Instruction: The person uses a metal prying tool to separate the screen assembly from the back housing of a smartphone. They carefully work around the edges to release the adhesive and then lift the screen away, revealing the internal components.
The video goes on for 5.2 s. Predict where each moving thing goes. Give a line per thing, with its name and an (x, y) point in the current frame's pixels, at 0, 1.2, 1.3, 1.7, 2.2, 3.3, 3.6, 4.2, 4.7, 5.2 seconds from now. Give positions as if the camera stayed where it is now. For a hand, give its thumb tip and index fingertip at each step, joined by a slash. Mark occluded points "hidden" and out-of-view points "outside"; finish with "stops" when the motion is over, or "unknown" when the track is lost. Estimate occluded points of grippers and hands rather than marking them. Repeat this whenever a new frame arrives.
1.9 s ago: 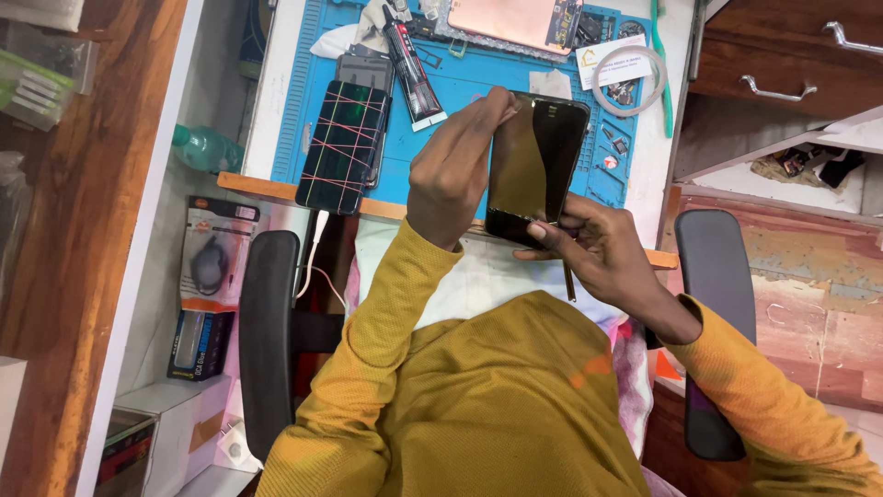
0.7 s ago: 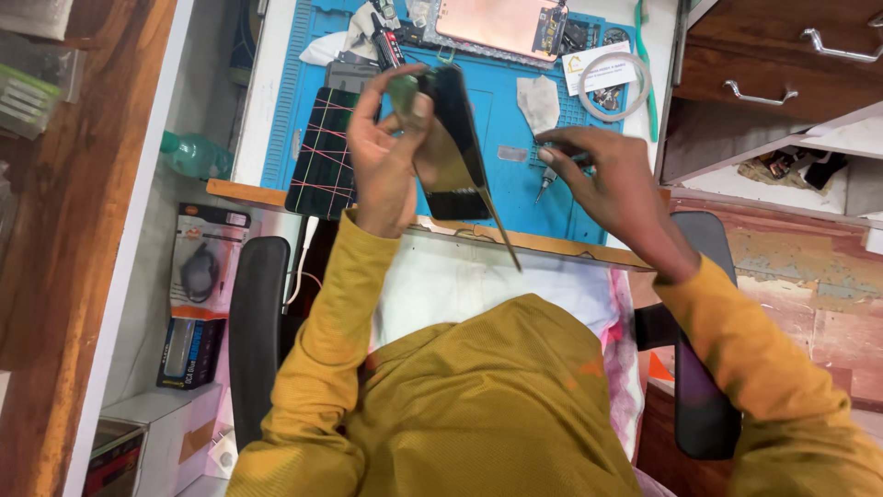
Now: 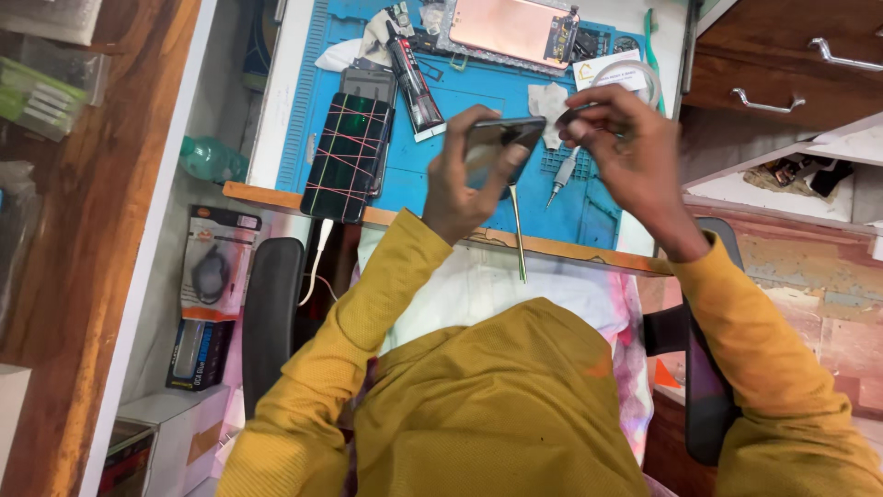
black smartphone with loose gold side strip: (497, 155) (505, 159) (505, 160) (512, 159) stops
small dark metal prying tool: (575, 115) (559, 116) (559, 117) (567, 127) (557, 131) (548, 129) (586, 125) (565, 111) (562, 117) (565, 126)
left hand: (518, 153)/(491, 113) (525, 152)/(488, 107) (527, 155)/(489, 110) (531, 164)/(497, 117) (534, 166)/(503, 119) (535, 156)/(500, 111) (532, 156)/(494, 110) (534, 150)/(496, 104) (532, 151)/(498, 107) (536, 162)/(506, 110)
right hand: (574, 127)/(571, 105) (556, 127)/(561, 112) (558, 127)/(561, 112) (561, 128)/(565, 115) (552, 137)/(566, 122) (554, 130)/(560, 112) (588, 109)/(570, 93) (570, 120)/(573, 98) (566, 127)/(569, 111) (564, 127)/(566, 114)

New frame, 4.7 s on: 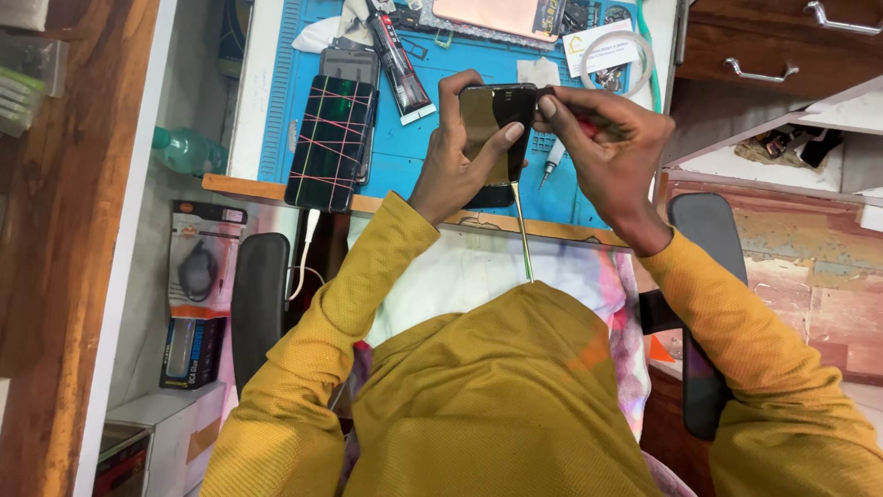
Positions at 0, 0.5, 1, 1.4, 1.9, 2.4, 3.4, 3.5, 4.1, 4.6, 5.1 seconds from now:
black smartphone with loose gold side strip: (495, 139) (498, 143) (500, 142) (503, 140) (506, 142) (501, 137) (497, 135) (499, 133) (508, 155) (504, 160) (495, 146)
small dark metal prying tool: (546, 94) (550, 103) (551, 109) (541, 104) (538, 111) (534, 105) (605, 75) (613, 70) hidden hidden hidden
left hand: (517, 131)/(480, 86) (521, 142)/(489, 88) (523, 146)/(487, 89) (524, 144)/(490, 86) (530, 144)/(496, 86) (526, 136)/(492, 80) (522, 131)/(486, 86) (520, 135)/(481, 95) (521, 157)/(506, 136) (521, 149)/(541, 118) (490, 119)/(514, 115)
right hand: (550, 104)/(553, 87) (549, 105)/(550, 91) (545, 128)/(552, 95) (537, 109)/(553, 97) (541, 116)/(546, 96) (536, 117)/(544, 94) (591, 80)/(585, 71) (606, 78)/(603, 70) (559, 121)/(537, 153) (546, 150)/(539, 163) (527, 132)/(525, 142)

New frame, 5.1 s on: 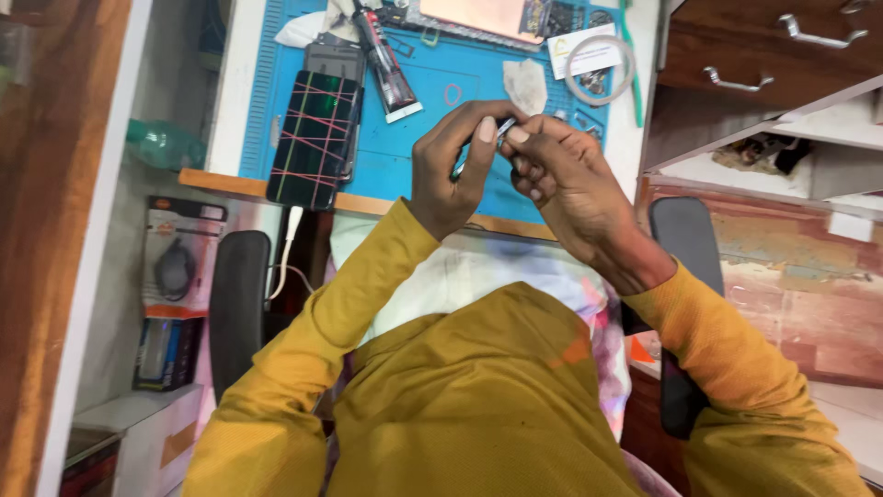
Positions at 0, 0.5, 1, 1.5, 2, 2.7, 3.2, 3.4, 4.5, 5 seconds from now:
black smartphone with loose gold side strip: (490, 149) (452, 137) (471, 133) (470, 141) (473, 146) (487, 146) (495, 146) (494, 140) (507, 126) (514, 120)
small dark metal prying tool: hidden (544, 109) (500, 97) (489, 100) (487, 102) (498, 93) (512, 100) (530, 104) (536, 93) (553, 68)
left hand: (485, 123)/(509, 119) (416, 94)/(448, 79) (470, 103)/(459, 70) (455, 94)/(458, 69) (450, 98)/(463, 72) (469, 95)/(482, 80) (499, 105)/(493, 90) (522, 134)/(498, 88) (529, 132)/(513, 68) (542, 124)/(493, 68)
right hand: (522, 136)/(520, 146) (540, 120)/(527, 101) (503, 112)/(498, 90) (495, 111)/(497, 88) (496, 114)/(499, 90) (509, 122)/(502, 87) (518, 117)/(515, 90) (537, 111)/(536, 88) (542, 104)/(544, 84) (565, 75)/(562, 57)

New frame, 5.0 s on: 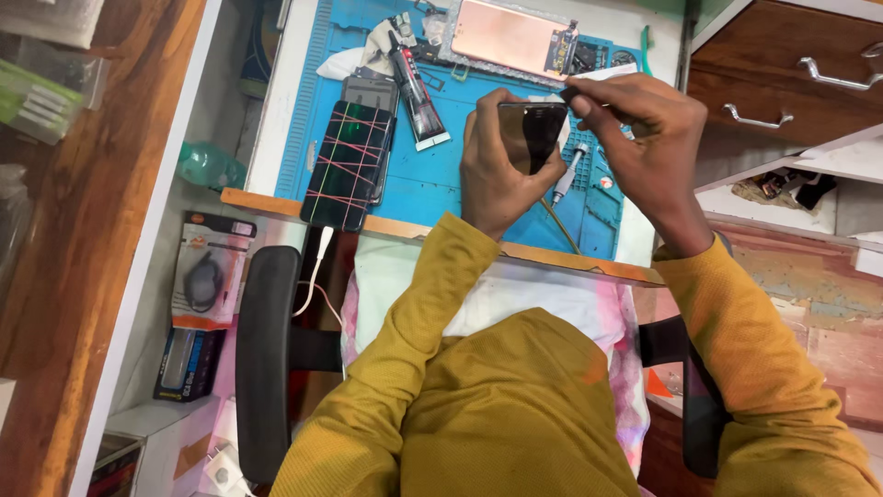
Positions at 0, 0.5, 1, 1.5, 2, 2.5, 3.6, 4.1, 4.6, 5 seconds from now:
black smartphone with loose gold side strip: (530, 144) (529, 144) (534, 145) (538, 142) (538, 139) (536, 136) (532, 156) (544, 158) (555, 155) (552, 157)
small dark metal prying tool: (570, 95) (565, 103) (564, 107) (562, 118) (557, 113) hidden (589, 93) (596, 99) (604, 100) (597, 103)
left hand: (557, 148)/(511, 94) (559, 148)/(512, 93) (562, 153)/(516, 99) (567, 156)/(520, 97) (569, 145)/(520, 91) (564, 141)/(510, 83) (525, 123)/(552, 93) (525, 117)/(578, 107) (544, 117)/(587, 106) (538, 118)/(583, 115)
right hand: (581, 103)/(579, 86) (574, 107)/(579, 89) (574, 118)/(571, 87) (572, 122)/(577, 101) (571, 116)/(580, 105) (570, 114)/(568, 93) (599, 90)/(603, 72) (608, 90)/(610, 78) (621, 91)/(619, 85) (624, 93)/(612, 87)

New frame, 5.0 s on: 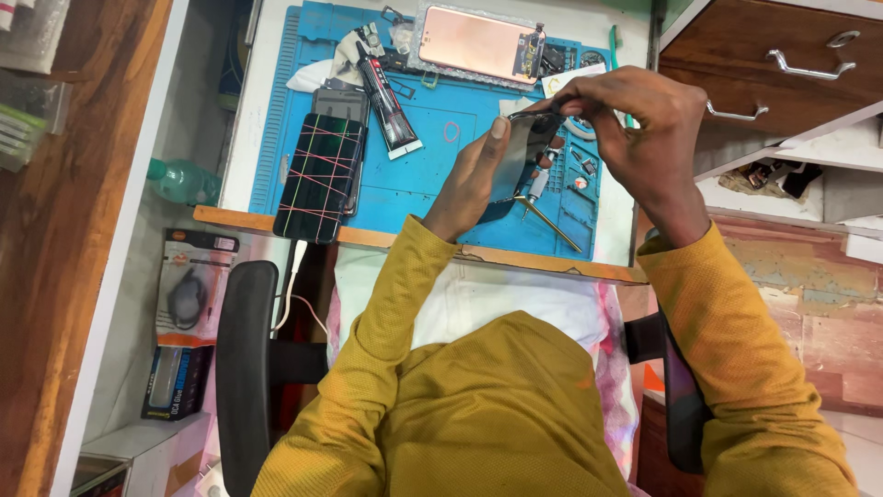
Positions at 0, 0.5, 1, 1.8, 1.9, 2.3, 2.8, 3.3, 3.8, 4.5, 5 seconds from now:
black smartphone with loose gold side strip: (519, 162) (522, 164) (517, 164) (510, 161) (507, 162) (509, 164) (492, 165) (493, 172) (491, 175) (488, 161) (491, 182)
small dark metal prying tool: (557, 106) (556, 107) (549, 106) (547, 109) (537, 109) (542, 109) (525, 116) hidden hidden hidden hidden
left hand: (500, 124)/(548, 118) (503, 121)/(553, 129) (496, 121)/(546, 125) (485, 122)/(537, 125) (483, 121)/(533, 124) (485, 124)/(532, 122) (466, 120)/(519, 96) (469, 121)/(515, 95) (465, 125)/(514, 111) (457, 162)/(510, 121) (496, 175)/(518, 143)
right hand: (584, 96)/(570, 90) (586, 92)/(560, 93) (566, 88)/(550, 90) (567, 104)/(548, 93) (568, 101)/(547, 92) (565, 92)/(545, 92) (528, 120)/(534, 98) (517, 124)/(520, 104) (519, 130)/(519, 113) (560, 128)/(544, 170) (529, 159)/(513, 185)

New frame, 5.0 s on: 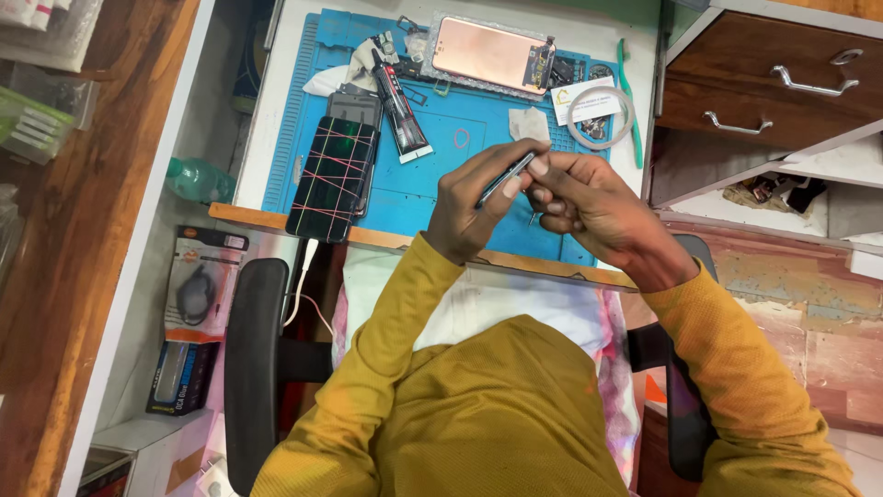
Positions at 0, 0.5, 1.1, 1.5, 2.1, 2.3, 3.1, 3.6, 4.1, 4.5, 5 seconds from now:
black smartphone with loose gold side strip: (506, 182) (519, 207) (528, 214) (511, 186) (500, 155) (499, 159) (505, 161) (507, 148) (507, 160) (480, 160) (478, 162)
left hand: (512, 175)/(534, 145) (548, 189)/(546, 171) (560, 196)/(556, 174) (525, 158)/(540, 152) (534, 130)/(522, 134) (534, 130)/(524, 130) (519, 131)/(536, 100) (539, 134)/(539, 139) (528, 120)/(533, 129) (471, 84)/(527, 83) (447, 75)/(518, 112)
right hand: (544, 161)/(527, 186) (555, 188)/(555, 204) (568, 189)/(568, 213) (537, 162)/(529, 196) (531, 143)/(521, 179) (532, 141)/(519, 179) (544, 129)/(510, 162) (531, 147)/(507, 169) (537, 152)/(503, 177) (503, 154)/(533, 126) (505, 145)/(512, 133)

